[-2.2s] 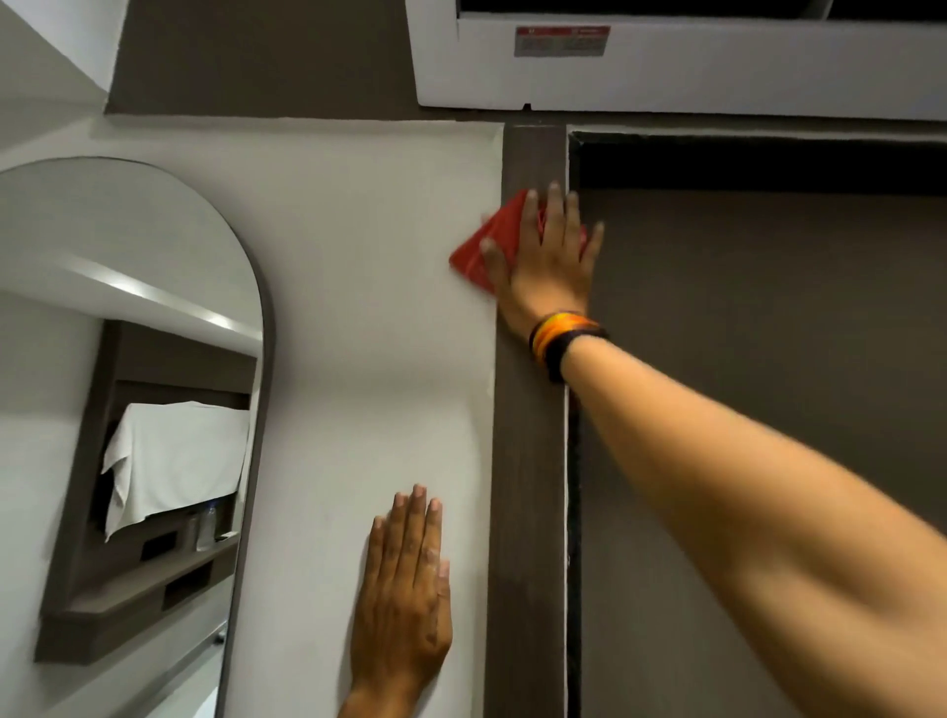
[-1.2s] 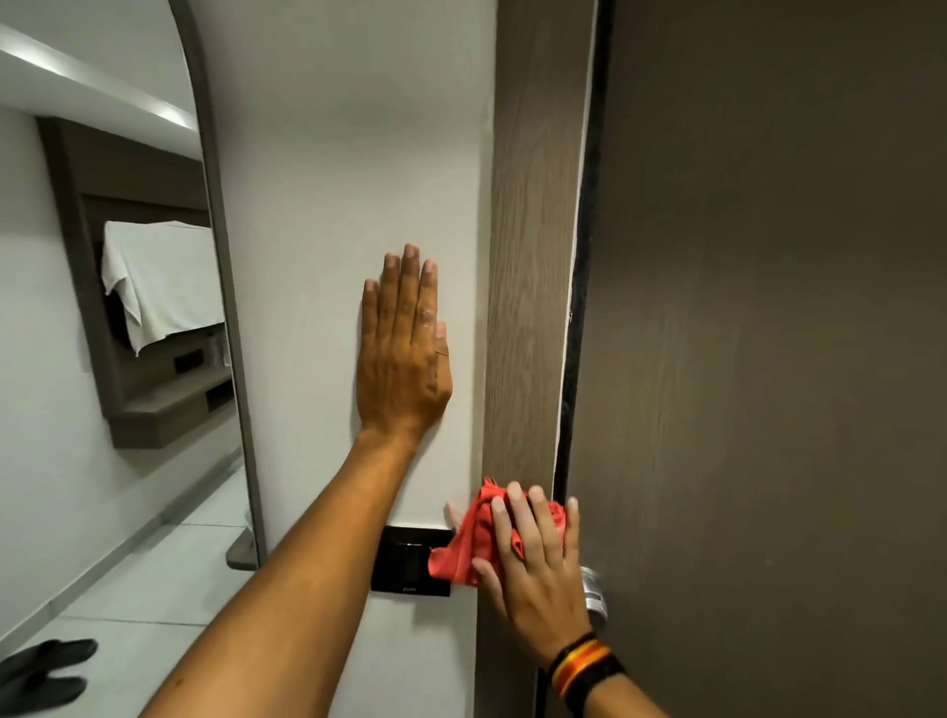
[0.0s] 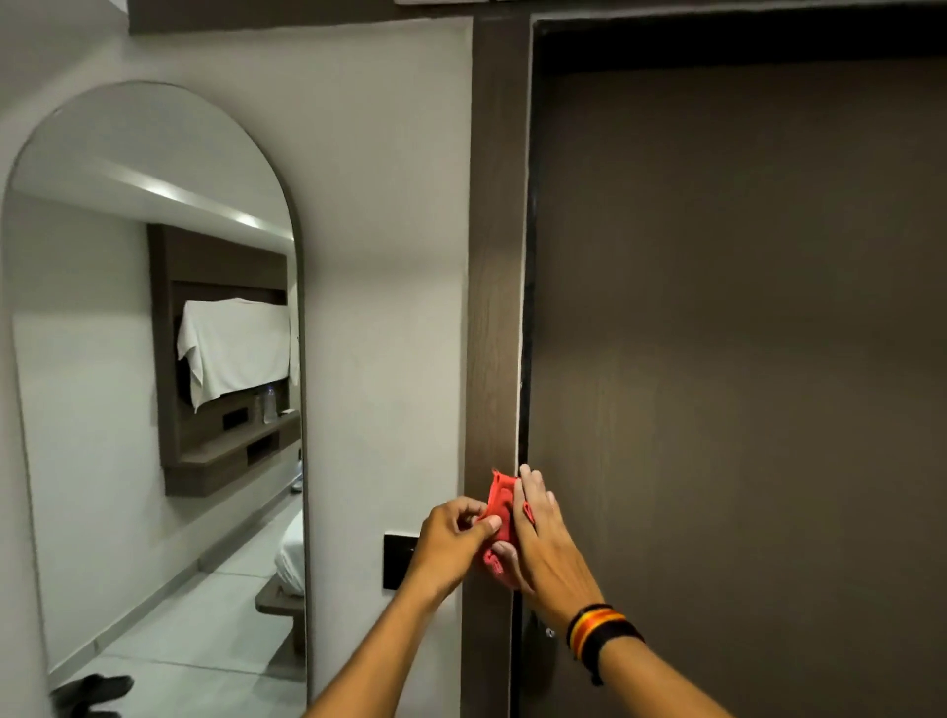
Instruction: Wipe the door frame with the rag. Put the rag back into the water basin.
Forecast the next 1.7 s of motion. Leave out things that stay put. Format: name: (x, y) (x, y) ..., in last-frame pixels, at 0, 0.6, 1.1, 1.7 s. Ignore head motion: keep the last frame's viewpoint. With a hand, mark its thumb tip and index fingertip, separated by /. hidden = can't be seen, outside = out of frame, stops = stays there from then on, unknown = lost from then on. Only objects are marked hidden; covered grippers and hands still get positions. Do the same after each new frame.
red rag: (503, 518) outside outside hidden
left hand: (495, 519)/(501, 519) outside outside unknown
right hand: (495, 538)/(519, 474) outside outside unknown

